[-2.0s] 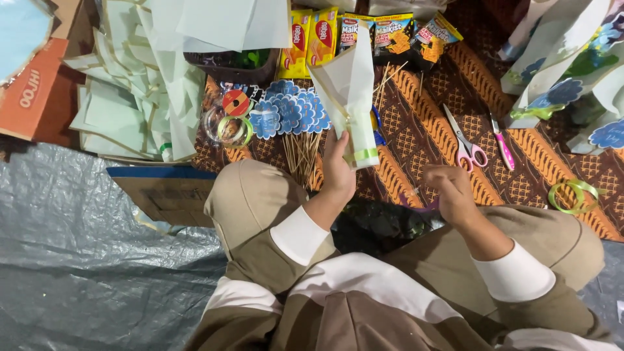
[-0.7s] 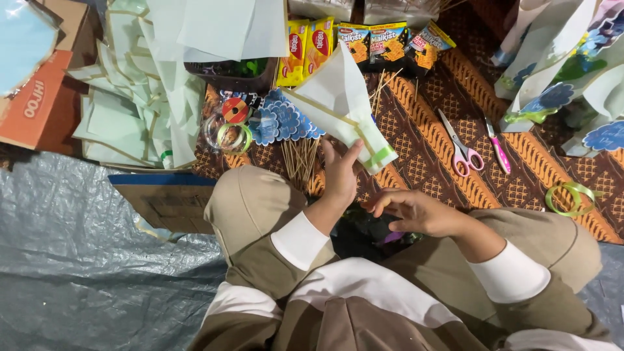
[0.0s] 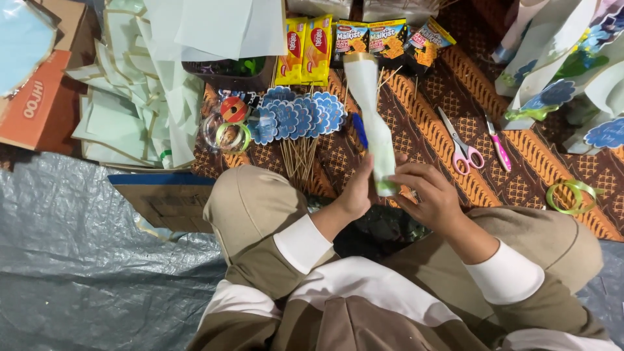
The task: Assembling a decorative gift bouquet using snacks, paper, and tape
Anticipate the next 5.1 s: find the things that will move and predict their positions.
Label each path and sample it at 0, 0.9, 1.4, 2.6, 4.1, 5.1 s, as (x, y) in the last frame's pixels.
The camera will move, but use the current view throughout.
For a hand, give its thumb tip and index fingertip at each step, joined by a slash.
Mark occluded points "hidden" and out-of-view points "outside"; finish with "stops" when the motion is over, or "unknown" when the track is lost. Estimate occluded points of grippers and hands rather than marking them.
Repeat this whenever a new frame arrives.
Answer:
pale green gold-edged paper cone: (373, 122) (397, 119) (385, 120) (361, 129) (357, 134) (311, 102)
left hand: (370, 159)/(395, 147) (386, 166)/(398, 145) (394, 171)/(384, 148) (390, 160)/(377, 148) (393, 162)/(366, 153) (336, 121)/(329, 121)
right hand: (391, 188)/(391, 174) (394, 189)/(402, 182) (389, 185)/(399, 177) (395, 180)/(393, 178) (390, 194)/(384, 189) (399, 206)/(398, 196)

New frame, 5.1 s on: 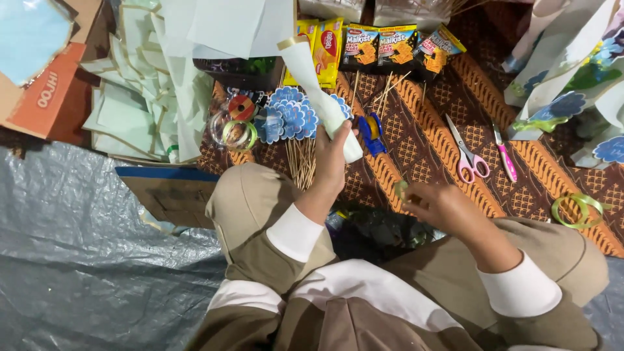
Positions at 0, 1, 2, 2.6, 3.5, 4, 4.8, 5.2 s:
pale green gold-edged paper cone: (322, 100) (295, 97) (286, 111) (297, 104) stops
long green satin ribbon: (577, 212) (577, 212) (577, 212) (577, 212) (577, 212) (559, 198) (559, 170) (482, 184)
wrapped bouquet with cartoon figures and blue tag: (606, 122) (606, 122) outside (562, 130) (434, 130) stops
blue tape dispenser: (371, 134) (371, 134) (371, 134) (376, 123) (358, 132) stops
left hand: (348, 120)/(340, 120) (296, 138)/(266, 114) (264, 156)/(242, 128) (389, 148)/(391, 123) (362, 169)/(363, 146) (397, 192)/(398, 162) (404, 214)/(413, 201) (412, 221)/(421, 210)
right hand: (407, 208)/(406, 198) (558, 177)/(572, 179) (620, 163)/outside (515, 194)/(514, 179) (507, 175)/(516, 179) (560, 197)/(572, 209) (551, 187)/(557, 179) (477, 198)/(481, 189)

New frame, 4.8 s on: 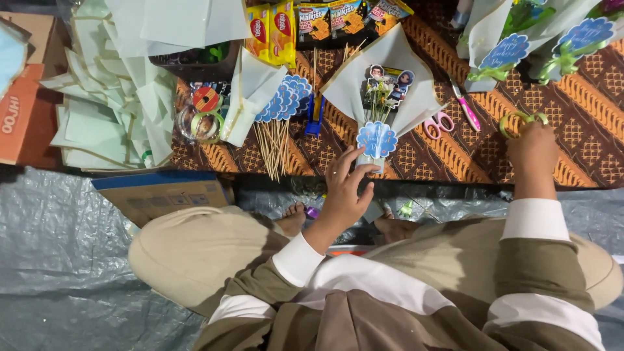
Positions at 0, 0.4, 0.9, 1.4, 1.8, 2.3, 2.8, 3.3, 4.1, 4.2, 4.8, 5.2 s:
long green satin ribbon: (520, 123) (441, 144) (389, 171) (387, 169) (388, 170) (404, 160) (409, 147) (375, 179) (353, 152) stops
left hand: (372, 185)/(377, 171) (379, 191)/(386, 178) (383, 186)/(380, 174) (377, 181)/(376, 171) (372, 181)/(367, 171) (358, 174)/(357, 165) (327, 156)/(328, 148) (303, 156)/(300, 151) (286, 144)/(286, 140) (284, 143)/(282, 138) (284, 136)/(273, 132) (299, 140)/(299, 142)
right hand: (517, 142)/(522, 134) (443, 161)/(446, 152) (385, 197)/(385, 187) (389, 176)/(395, 161) (400, 174)/(406, 169) (434, 153)/(441, 152) (477, 156)/(484, 143) (431, 185)/(431, 188) (414, 167)/(417, 174) (414, 164)/(418, 173) (444, 163)/(448, 167) (442, 156)/(448, 167)

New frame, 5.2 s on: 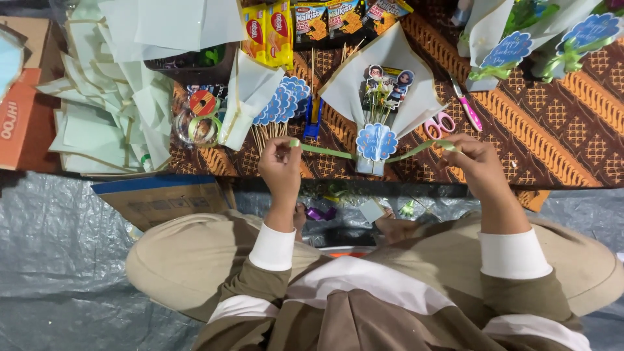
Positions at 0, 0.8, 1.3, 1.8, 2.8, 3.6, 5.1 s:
long green satin ribbon: (351, 156) (399, 161) (407, 160) (409, 156) (408, 147) (417, 158) (413, 157)
left hand: (296, 142)/(296, 144) (373, 160)/(372, 155) (390, 162)/(395, 153) (377, 149)/(380, 147) (397, 150)/(401, 139) (415, 161)/(411, 155) (410, 156)/(409, 143)
right hand: (441, 156)/(446, 168) (437, 144)/(433, 146) (419, 159)/(427, 165) (425, 153)/(438, 157) (416, 152)/(420, 140) (413, 155)/(412, 153) (411, 156)/(419, 153)

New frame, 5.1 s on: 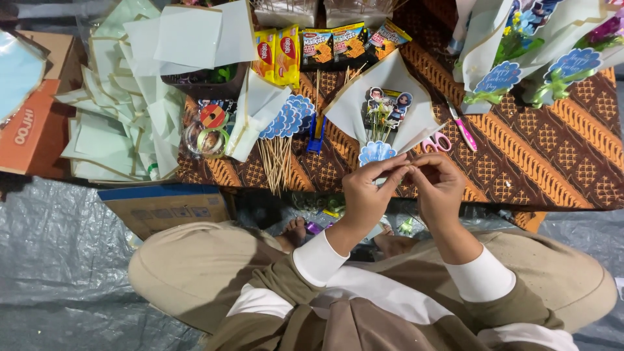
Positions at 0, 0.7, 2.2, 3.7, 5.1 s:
long green satin ribbon: (409, 168) (408, 168) (408, 170) (397, 181) (394, 172)
left hand: (407, 166)/(405, 154) (405, 168)/(402, 146) (404, 172)/(401, 145) (373, 175)/(360, 167) (381, 169)/(377, 159)

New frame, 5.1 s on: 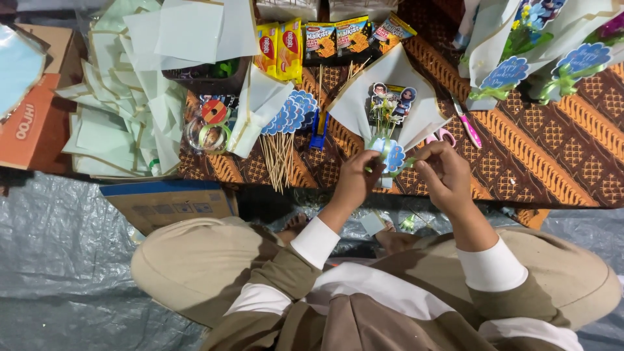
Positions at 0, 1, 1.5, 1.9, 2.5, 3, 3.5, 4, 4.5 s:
long green satin ribbon: (398, 169) (376, 160) (376, 165) (376, 167) (376, 168) (375, 167) stops
left hand: (385, 165)/(381, 156) (383, 160)/(379, 171) (376, 161)/(371, 165) (373, 162)/(367, 169) (370, 164)/(366, 169) (372, 161)/(375, 161) (372, 162)/(375, 160) (370, 163)/(373, 162) (366, 160)/(366, 160)
right hand: (418, 165)/(418, 162) (405, 180)/(404, 166) (402, 186)/(406, 182) (395, 182)/(401, 175) (396, 182)/(404, 175) (393, 181)/(403, 173) (396, 180)/(401, 171) (394, 180)/(400, 171) (400, 181)/(405, 174)

